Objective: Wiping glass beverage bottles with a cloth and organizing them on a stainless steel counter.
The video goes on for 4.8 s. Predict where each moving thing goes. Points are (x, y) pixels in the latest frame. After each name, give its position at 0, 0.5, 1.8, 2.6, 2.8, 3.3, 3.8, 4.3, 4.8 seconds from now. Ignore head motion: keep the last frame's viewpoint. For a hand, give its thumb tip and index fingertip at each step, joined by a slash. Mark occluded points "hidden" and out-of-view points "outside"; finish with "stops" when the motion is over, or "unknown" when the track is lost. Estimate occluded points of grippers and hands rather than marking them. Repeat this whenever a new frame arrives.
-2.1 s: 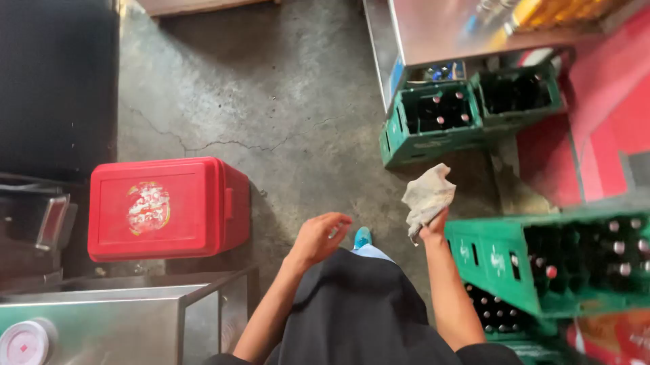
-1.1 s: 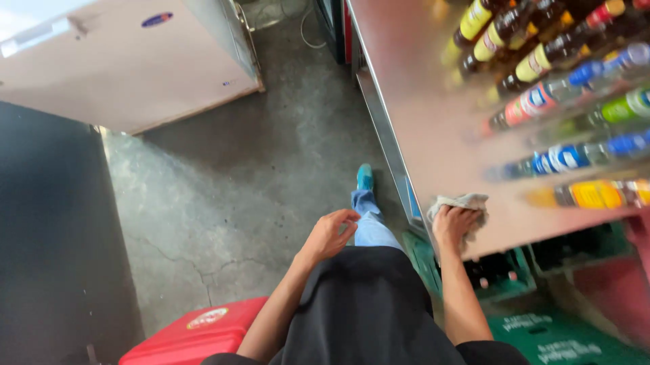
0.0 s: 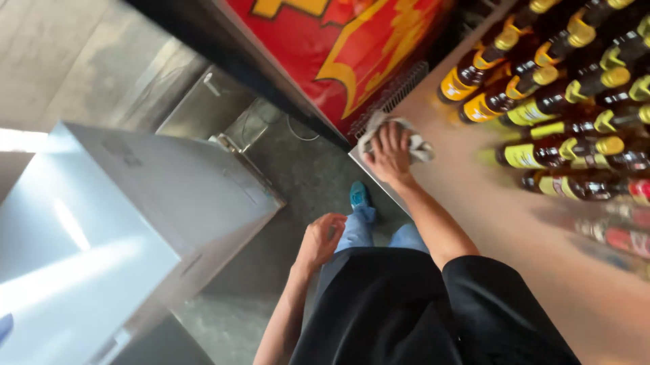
grey wiping cloth: (396, 138) (432, 202) (438, 241) (468, 311) (475, 326) (503, 316) (514, 317) (493, 312) (503, 295)
tall amber bottle with gold cap and orange label: (500, 98) (500, 98) (472, 123) (572, 305) (630, 348) (625, 358) (617, 352) outside (620, 344)
left hand: (341, 226)/(343, 219) (406, 146)/(408, 141) (530, 112)/(510, 120) outside/(628, 338) outside outside outside outside (501, 165)/(503, 160)
right hand: (366, 154)/(376, 132) (405, 201)/(418, 188) (455, 251)/(450, 245) (484, 331)/(488, 319) (492, 348)/(494, 339) (511, 316)/(509, 317) (521, 302)/(535, 308) (501, 306)/(518, 315) (490, 220)/(498, 218)

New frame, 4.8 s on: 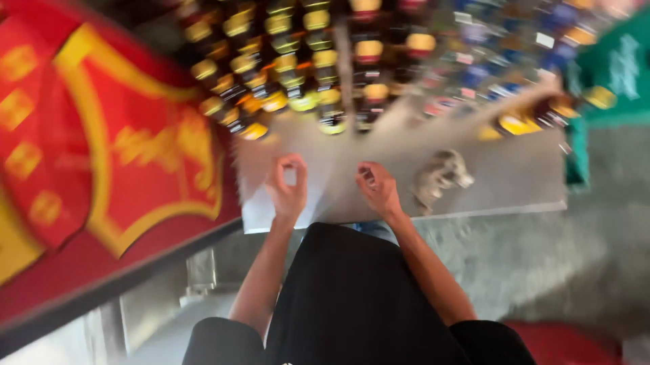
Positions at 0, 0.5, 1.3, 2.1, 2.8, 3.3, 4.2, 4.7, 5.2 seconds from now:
amber bottle with gold cap and orange label: (239, 122) (251, 123) (264, 172) (288, 192) (498, 126) (503, 124) (512, 126) (489, 119) (489, 119)
tall amber bottle with gold cap and orange label: (262, 89) (262, 89) (270, 101) (345, 181) (551, 159) (547, 145) (551, 143) (535, 132) (535, 132)
amber bottle with gold cap and orange label: (223, 86) (223, 86) (223, 86) (223, 86) (223, 86) (223, 86) (223, 86) (223, 86) (216, 69)
left hand: (301, 163)/(297, 160) (239, 110)/(221, 98) (247, 158)/(249, 162) (290, 177)/(288, 183) (577, 115)/(553, 121) (574, 106)/(555, 115) (574, 112)/(554, 113) (527, 147)/(517, 117) (216, 57)/(170, 53)
right hand: (359, 175)/(362, 165) (233, 84)/(234, 44) (240, 85)/(254, 81) (343, 166)/(352, 166) (605, 142)/(612, 150) (599, 122)/(605, 129) (588, 125)/(609, 124) (582, 166)/outside (305, 152)/(311, 134)

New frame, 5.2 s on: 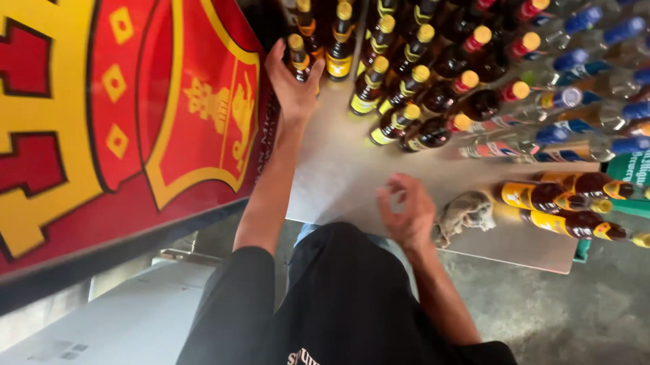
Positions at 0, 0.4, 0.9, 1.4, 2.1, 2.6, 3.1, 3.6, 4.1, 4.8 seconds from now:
grey wiping cloth: (465, 215) (465, 215) (463, 203) (463, 250) (489, 253) (488, 253) (445, 223) (402, 193) (363, 182) (363, 182)
amber bottle with gold cap and orange label: (301, 63) (313, 80) (322, 169) (448, 209) (523, 232) (538, 229) (547, 228) stops
amber bottle with gold cap and orange label: (308, 28) (308, 28) (308, 28) (308, 28) (308, 28) (308, 28) (308, 28) (308, 28) (302, 31) (281, 90)
left hand: (316, 60)/(275, 43) (327, 52)/(322, 58) (340, 151)/(339, 158) (509, 209)/(498, 215) (600, 247)/(582, 242) (616, 245)/(597, 239) (605, 276)/(610, 244) (322, 88)/(301, 77) (313, 20)/(299, 3) (283, 60)/(284, 70)
right hand: (382, 188)/(396, 174) (358, 191)/(369, 180) (446, 206)/(478, 193) (485, 254)/(490, 260) (510, 257)/(519, 263) (509, 258)/(520, 262) (473, 254)/(487, 249) (398, 202)/(415, 187) (308, 94)/(332, 68) (318, 6)/(330, 15)

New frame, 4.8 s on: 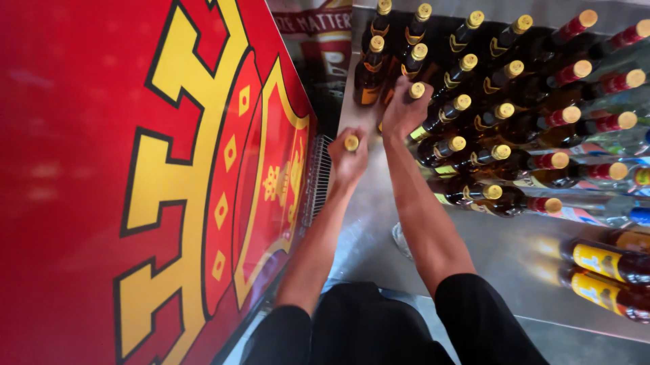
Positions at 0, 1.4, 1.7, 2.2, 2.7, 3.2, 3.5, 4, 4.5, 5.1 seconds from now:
grey wiping cloth: (400, 238) (400, 238) (400, 238) (400, 238) (400, 238) (400, 238) (400, 238) (400, 238) (433, 234) (428, 248)
amber bottle with gold cap and orange label: (349, 150) (561, 273) (583, 270) (576, 267) (601, 271) (596, 262) stops
amber bottle with gold cap and orange label: (402, 105) (573, 303) (581, 307) (578, 305) (605, 310) (596, 297) stops
amber bottle with gold cap and orange label: (370, 75) (370, 75) (370, 75) (370, 75) (370, 75) (370, 75) (370, 75) (393, 60) (377, 125) (446, 266)
left hand: (363, 128)/(360, 137) (647, 301)/(619, 303) outside/(646, 303) outside/(640, 299) outside (460, 246)/(453, 238) (390, 134)/(372, 117) (418, 37)/(409, 31) (389, 100)/(383, 108) (479, 263)/(471, 269)
right hand: (404, 78)/(412, 85) (633, 315)/(619, 321) (641, 320)/(630, 326) (633, 314)/(631, 324) (646, 330)/outside (566, 302)/(601, 310) (453, 234)/(472, 223) (409, 245)/(420, 234) (414, 235)/(428, 220) (440, 275)/(463, 256)

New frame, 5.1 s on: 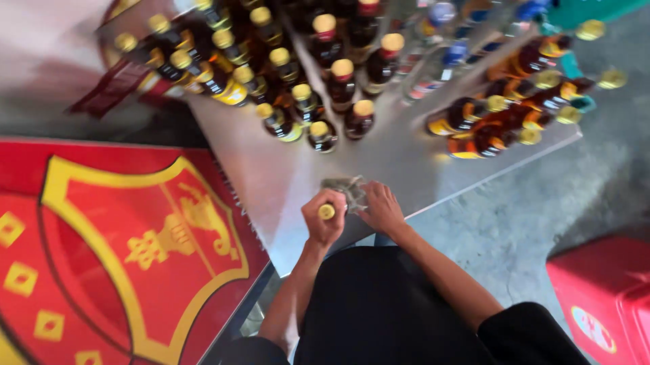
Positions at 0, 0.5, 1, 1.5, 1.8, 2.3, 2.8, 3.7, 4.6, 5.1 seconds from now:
grey wiping cloth: (345, 194) (330, 187) stops
amber bottle with gold cap and orange label: (328, 213) (422, 136) (429, 115) (410, 114) stops
amber bottle with gold cap and orange label: (213, 81) (213, 81) (213, 81) (213, 81) (213, 81) (228, 67) (238, 149) (420, 164) (430, 144) (430, 144)
left hand: (340, 196)/(339, 204) (455, 117)/(445, 127) (461, 96)/(452, 108) (431, 154)/(397, 127) (244, 126)/(213, 123) (213, 29)/(210, 38) (221, 124)/(225, 130) (467, 149)/(450, 162) (478, 180)/(453, 150) (164, 105)/(141, 107)
right hand: (358, 213)/(363, 185) (437, 199)/(452, 176) (438, 193)/(452, 168) (411, 208)/(416, 181) (375, 216)/(375, 195) (357, 228)/(357, 208) (359, 224)/(362, 204) (419, 191)/(439, 161) (420, 199)/(428, 190) (354, 218)/(363, 201)

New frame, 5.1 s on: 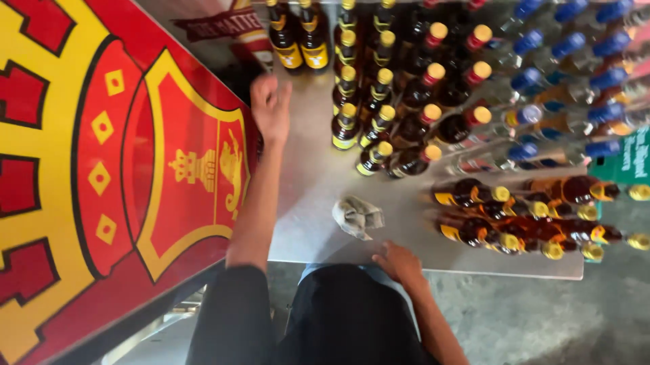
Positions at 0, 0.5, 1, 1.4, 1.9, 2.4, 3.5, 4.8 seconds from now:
amber bottle with gold cap and orange label: (284, 39) (305, 16) (289, 44) (293, 146) (420, 223) (459, 218) hidden hidden
amber bottle with gold cap and orange label: (313, 39) (313, 39) (313, 39) (313, 39) (313, 39) (313, 39) (313, 39) (281, 144)
left hand: (290, 87)/(272, 79) outside (295, 11)/(290, 24) (288, 128)/(285, 139) (434, 217)/(421, 222) (467, 207)/(452, 212) (315, 76)/(294, 64) (279, 121)/(280, 132)
right hand: (375, 258)/(388, 249) (360, 255)/(374, 245) (360, 253)/(372, 243) (356, 247)/(369, 238) (392, 246)/(412, 227) (406, 258)/(435, 238) (377, 258)/(388, 237) (354, 229)/(368, 201)

